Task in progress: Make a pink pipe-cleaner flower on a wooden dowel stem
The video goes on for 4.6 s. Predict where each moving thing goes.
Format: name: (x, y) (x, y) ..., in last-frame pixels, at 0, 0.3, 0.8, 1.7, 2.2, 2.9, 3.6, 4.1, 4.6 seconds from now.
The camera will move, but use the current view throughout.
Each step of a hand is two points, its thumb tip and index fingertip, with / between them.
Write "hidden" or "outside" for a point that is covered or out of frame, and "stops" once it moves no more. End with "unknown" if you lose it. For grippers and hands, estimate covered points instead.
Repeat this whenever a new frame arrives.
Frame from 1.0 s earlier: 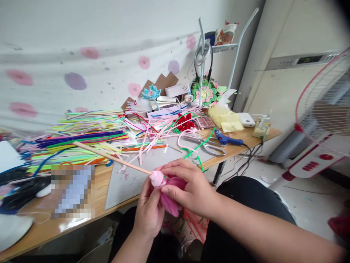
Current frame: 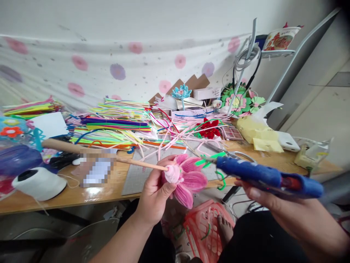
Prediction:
pink pipe-cleaner flower on a wooden dowel: (178, 176) (176, 176) (175, 181) (212, 169) (175, 143) (182, 179) (179, 176) (148, 142) (131, 151)
blue hot glue gun: (268, 178) (252, 185) (270, 174) (314, 146) outside hidden (277, 157) (272, 147) (259, 151)
long green pipe cleaner: (211, 159) (205, 166) (215, 165) (228, 141) (179, 113) (209, 143) (200, 142) (174, 152) (174, 152)
left hand: (174, 181)/(172, 164) (170, 180)/(170, 165) (170, 182)/(174, 166) (205, 168)/(210, 158) (171, 140)/(170, 129) (176, 183)/(185, 164) (170, 179)/(177, 162) (145, 142)/(144, 135) (127, 152)/(127, 143)
right hand: (244, 189)/(241, 170) (237, 196)/(234, 183) unknown

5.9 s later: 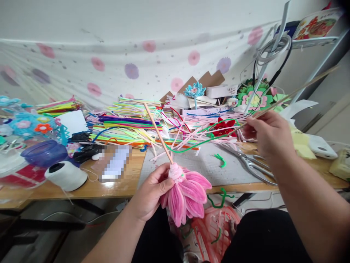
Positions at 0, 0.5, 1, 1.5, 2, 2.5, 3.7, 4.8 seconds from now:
pink pipe-cleaner flower on a wooden dowel: (179, 181) (185, 179) (191, 185) (193, 185) (192, 190) (192, 198) (167, 172) (176, 174)
long green pipe cleaner: (189, 148) (182, 164) stops
bare wooden stick: (282, 101) (246, 120) (229, 138) (222, 140) (213, 142) (204, 154) (180, 151) (195, 138)
left hand: (175, 178)/(179, 166) (179, 177)/(181, 165) (188, 180)/(190, 168) (191, 181)/(194, 167) (191, 186)/(193, 170) (189, 197)/(194, 182) (161, 171)/(173, 168) (171, 171)/(175, 163)
right hand: (240, 121)/(244, 124) (234, 126)/(235, 128) (219, 154)/(218, 153) (209, 158)/(210, 158) (205, 157)/(206, 157) (199, 159)/(201, 165) (175, 150)/(177, 155) (189, 143)/(191, 146)

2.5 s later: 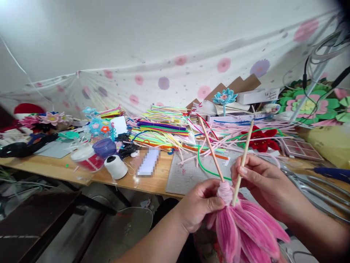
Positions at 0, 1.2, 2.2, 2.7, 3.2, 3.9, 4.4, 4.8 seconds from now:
pink pipe-cleaner flower on a wooden dowel: (230, 206) (199, 176) (208, 180) (213, 181) (184, 172) (196, 178) (224, 191) (228, 188)
bare wooden stick: (243, 162) (211, 157) (230, 146) (239, 148) (246, 150) (295, 186) (293, 183) (293, 183)
left hand: (228, 204)/(230, 191) (194, 174)/(204, 173) (203, 176)/(206, 169) (208, 176)/(209, 167) (180, 167)/(185, 161) (192, 173)/(197, 167) (218, 185)/(221, 179) (222, 195)/(220, 170)
right hand: (237, 167)/(239, 174) (206, 156)/(208, 161) (223, 150)/(225, 153) (229, 153)/(231, 157) (250, 156)/(247, 156) (290, 187)/(297, 192) (250, 241)/(230, 175) (240, 219)/(232, 179)

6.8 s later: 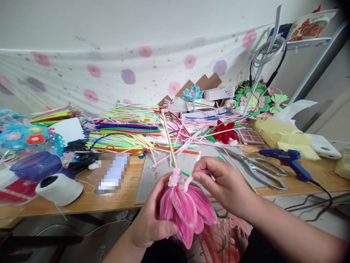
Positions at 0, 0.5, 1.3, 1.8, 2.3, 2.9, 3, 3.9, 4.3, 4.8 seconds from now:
pink pipe-cleaner flower on a wooden dowel: (178, 190) (180, 186) (185, 190) (182, 194) (182, 197) (182, 199) (182, 199) (190, 216) (196, 227) (192, 213)
light pink pipe cleaner: (189, 180) (197, 181) (198, 181) (190, 177) (191, 171) (191, 170) (191, 171) (196, 205) (195, 199) (152, 173)
left hand: (174, 231)/(177, 174) (181, 210)/(175, 171) (177, 184)/(182, 178) (180, 188)/(184, 180) (180, 193)/(184, 183) (186, 196)/(184, 186) (187, 197)/(184, 189) (190, 215)/(183, 198) (197, 226)/(194, 186) (192, 210)/(182, 194)
right hand: (194, 173)/(197, 182) (200, 177)/(200, 185) (205, 183)/(206, 187) (193, 189)/(197, 195) (189, 192)/(196, 200) (188, 190)/(196, 201) (186, 191)/(194, 202) (199, 211)/(204, 208) (194, 207)/(195, 193) (195, 207)/(190, 203)

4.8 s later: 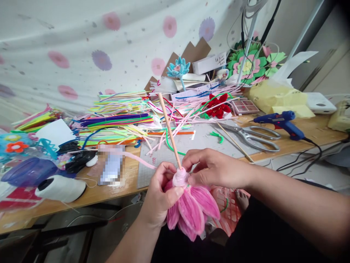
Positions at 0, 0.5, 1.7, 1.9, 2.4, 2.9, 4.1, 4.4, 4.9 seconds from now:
pink pipe-cleaner flower on a wooden dowel: (184, 188) (187, 183) (188, 179) (190, 180) (190, 184) (185, 187) (189, 198) (190, 195) (192, 186)
light pink pipe cleaner: (139, 159) (136, 152) (169, 151) (178, 148) (196, 147) (193, 148) (180, 153) (155, 162) (159, 155)
left hand: (184, 186)/(175, 174) (180, 178)/(179, 171) (172, 187)/(166, 166) (173, 182)/(176, 175) (189, 182)/(190, 168) (185, 183)/(185, 169) (188, 204)/(182, 180) (187, 197)/(182, 178) (180, 176)/(180, 163)
right hand: (186, 183)/(182, 180) (187, 179)/(185, 176) (186, 175)/(186, 173) (187, 174)/(187, 171) (187, 186)/(188, 180) (198, 189)/(184, 180) (185, 182)/(193, 166) (192, 176)/(190, 188) (189, 191)/(190, 183)

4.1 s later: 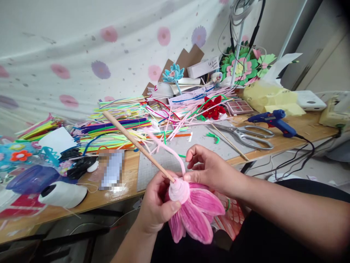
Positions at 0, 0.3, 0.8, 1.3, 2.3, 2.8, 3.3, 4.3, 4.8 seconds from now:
pink pipe-cleaner flower on a wooden dowel: (184, 197) (185, 194) (187, 185) (188, 186) (185, 189) (186, 186) (177, 188) (175, 166) (175, 177)
light pink pipe cleaner: (175, 154) (151, 164) (156, 157) (157, 156) (192, 166) (192, 167) (189, 180) (184, 164) (181, 178)
left hand: (182, 202)/(177, 180) (182, 196)/(178, 178) (175, 176)/(176, 164) (175, 174)/(179, 174) (181, 191)/(177, 192) (187, 184)/(188, 168) (173, 198)/(176, 175) (167, 179)/(169, 157) (174, 184)/(170, 162)
right hand: (179, 181)/(188, 166) (186, 176)/(185, 187) (185, 190)/(185, 183) (186, 184)/(186, 179) (181, 191)/(182, 187) (188, 184)/(183, 170) (202, 169)/(206, 174) (191, 159)/(194, 163) (185, 171)/(189, 174)

